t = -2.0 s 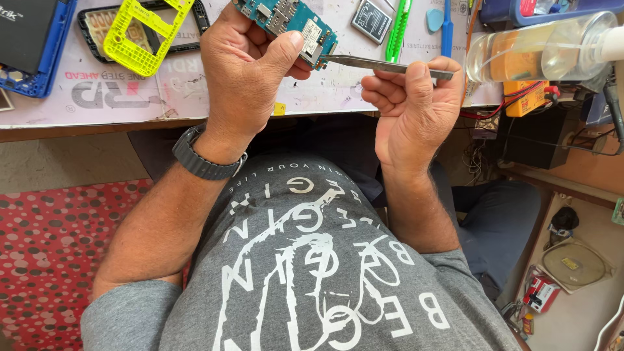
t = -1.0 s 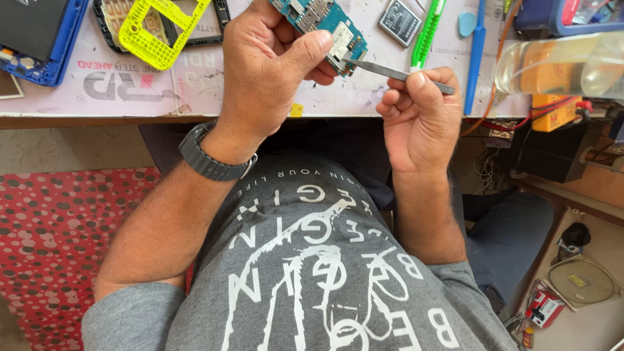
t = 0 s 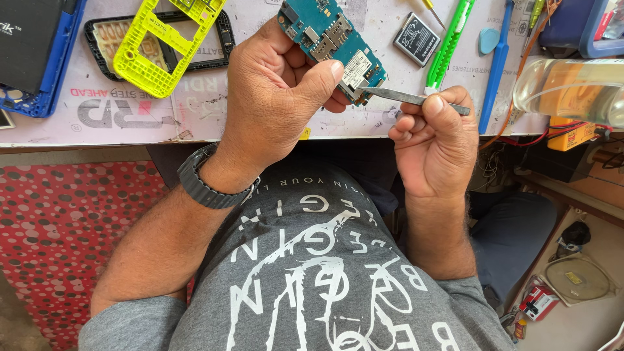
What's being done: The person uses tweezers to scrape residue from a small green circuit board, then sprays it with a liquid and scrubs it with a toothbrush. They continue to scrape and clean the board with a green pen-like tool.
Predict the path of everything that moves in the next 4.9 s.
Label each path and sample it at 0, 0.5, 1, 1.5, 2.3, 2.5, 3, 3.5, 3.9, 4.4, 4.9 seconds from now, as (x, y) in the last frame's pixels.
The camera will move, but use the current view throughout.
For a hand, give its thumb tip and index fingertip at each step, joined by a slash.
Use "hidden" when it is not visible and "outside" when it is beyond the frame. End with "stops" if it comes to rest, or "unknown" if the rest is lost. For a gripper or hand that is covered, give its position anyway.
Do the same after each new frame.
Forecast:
metal tweezers: (413, 99) (412, 99) (412, 99) (410, 99) (409, 100) (409, 100) (409, 101) (406, 99) (406, 99) (407, 99) (440, 129)
right hand: (438, 102)/(441, 101) (437, 103)/(441, 103) (436, 101)/(438, 104) (435, 100)/(437, 102) (432, 103)/(436, 105) (432, 104)/(435, 106) (430, 105)/(435, 107) (429, 103)/(435, 106) (429, 104)/(435, 106) (432, 103)/(434, 105) (461, 138)/(468, 133)

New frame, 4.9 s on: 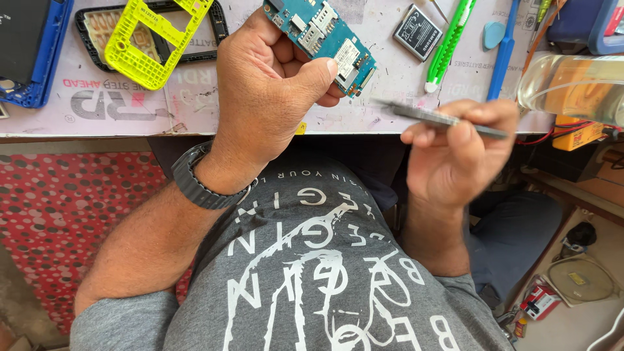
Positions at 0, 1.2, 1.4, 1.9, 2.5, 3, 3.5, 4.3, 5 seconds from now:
green circuit board: (320, 34) (304, 75) (309, 79) (320, 87) (318, 87) (335, 87) (334, 94) (344, 107) (341, 114)
metal tweezers: (441, 118) (402, 171) (415, 183) (459, 97) (437, 79) (432, 71) (436, 76) (441, 86) (435, 80)
left hand: (331, 62)/(322, 35) (313, 102)/(304, 61) (317, 107)/(310, 64) (325, 116)/(320, 46) (320, 117)/(316, 45) (337, 126)/(341, 42) (341, 139)/(344, 40) (347, 148)/(353, 55) (349, 148)/(366, 86)
right hand: (462, 126)/(470, 121) (392, 173)/(426, 180) (407, 193)/(438, 188) (489, 100)/(479, 87) (465, 75)/(460, 65) (463, 64)/(454, 55) (462, 72)/(459, 58) (459, 82)/(460, 68) (456, 74)/(454, 62)

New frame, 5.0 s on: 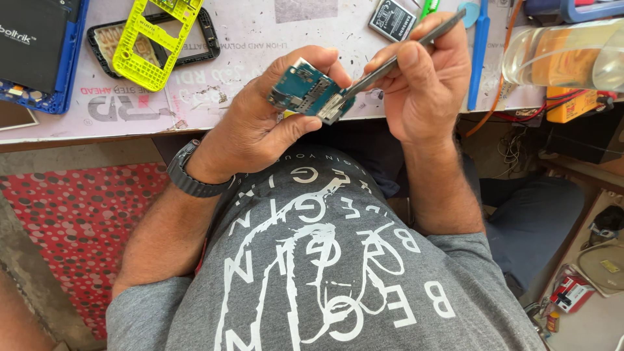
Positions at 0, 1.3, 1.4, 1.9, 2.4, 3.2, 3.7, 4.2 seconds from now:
green circuit board: (308, 93) (313, 96) (311, 94) (305, 69) (307, 56) (300, 48) stops
metal tweezers: (400, 57) (391, 63) (388, 62) (388, 54) (390, 47) (389, 44) stops
left hand: (323, 126)/(324, 63) (325, 135)/(324, 58) (323, 133)/(322, 53) (314, 107)/(307, 40) (311, 91)/(311, 55) (295, 66)/(303, 43) stops
right hand: (417, 49)/(417, 39) (411, 48)/(407, 42) (410, 49)/(405, 43) (407, 39)/(403, 39) (409, 33)/(406, 35) (404, 33)/(406, 35) (408, 32)/(404, 32) (409, 29)/(405, 28)

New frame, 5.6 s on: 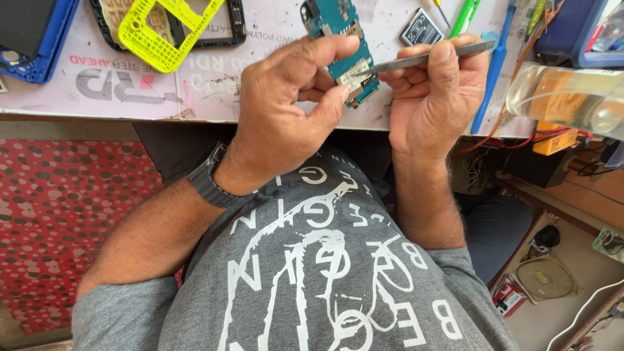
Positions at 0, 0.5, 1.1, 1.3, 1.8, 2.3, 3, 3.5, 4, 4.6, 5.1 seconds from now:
green circuit board: (341, 47) (348, 43) (347, 44) (348, 45) (349, 46) (349, 47) (351, 50) stops
metal tweezers: (424, 59) (428, 66) (431, 64) (430, 65) (431, 66) (432, 66) (433, 66) stops
left hand: (342, 87)/(347, 48) (346, 89)/(357, 51) (333, 96)/(356, 52) (345, 92)/(356, 58) (349, 90)/(358, 58) (344, 88)/(357, 60) (346, 94)/(348, 83) (347, 96)/(347, 85) stops
right hand: (450, 52)/(449, 47) (454, 57)/(458, 50) (456, 55)/(459, 50) (457, 55)/(459, 52) (457, 56)/(458, 53) (457, 56)/(461, 51) (458, 56)/(463, 51) (460, 60)/(462, 55) stops

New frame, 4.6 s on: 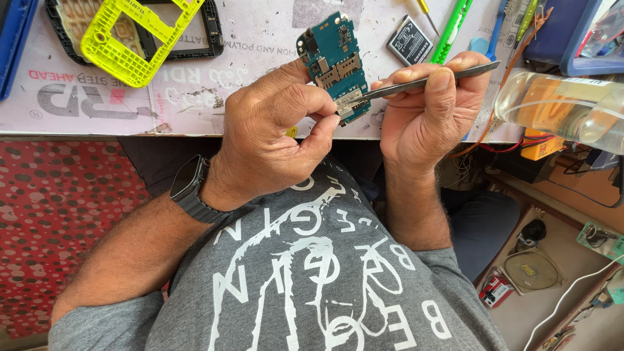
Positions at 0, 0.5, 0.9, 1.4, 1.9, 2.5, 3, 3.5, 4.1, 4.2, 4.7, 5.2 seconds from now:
green circuit board: (334, 68) (336, 68) (335, 69) (333, 68) (332, 70) (331, 74) (330, 73) (328, 74) (331, 77) (330, 77) stops
left hand: (331, 115)/(327, 108) (330, 111)/(326, 108) (331, 112)/(321, 105) (328, 113)/(318, 100) (329, 109)/(317, 101) (323, 111)/(316, 102) (324, 110)/(316, 98) (322, 108)/(315, 99) (321, 110)/(316, 104) (321, 110)/(316, 104) (321, 109)/(311, 103) (320, 108)/(311, 103)
right hand: (446, 77)/(451, 69) (447, 75)/(452, 69) (447, 75)/(450, 69) (445, 72)/(451, 64) (442, 73)/(450, 61) (441, 71)/(449, 58) (443, 72)/(448, 64) (440, 73)/(448, 63) (445, 76)/(447, 68) (446, 78)/(452, 65) (450, 79)/(458, 64) (466, 80)/(460, 68)

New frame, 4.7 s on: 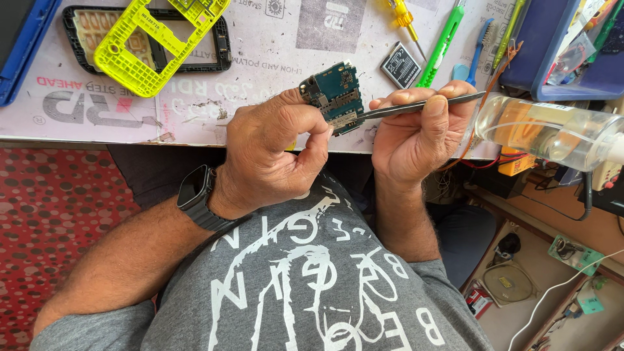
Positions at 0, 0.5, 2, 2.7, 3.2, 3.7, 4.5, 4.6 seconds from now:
green circuit board: (334, 98) (335, 101) (336, 100) (252, 192) (247, 136) (305, 95) (314, 79) (314, 79)
metal tweezers: (413, 106) (424, 108) (401, 112) (297, 186) (340, 141) (372, 139) (390, 117) (391, 115)
left hand: (328, 127)/(321, 122) (326, 125)/(322, 122) (328, 129)/(322, 125) (258, 212)/(255, 203) (251, 156)/(248, 145) (302, 118)/(307, 97) (312, 104)/(315, 68) (300, 100)/(316, 68)
right hand: (441, 103)/(447, 91) (455, 105)/(449, 95) (360, 123)/(360, 112) (275, 202)/(277, 192) (311, 147)/(314, 149) (327, 130)/(347, 116) (340, 129)/(345, 101) (342, 126)/(346, 100)

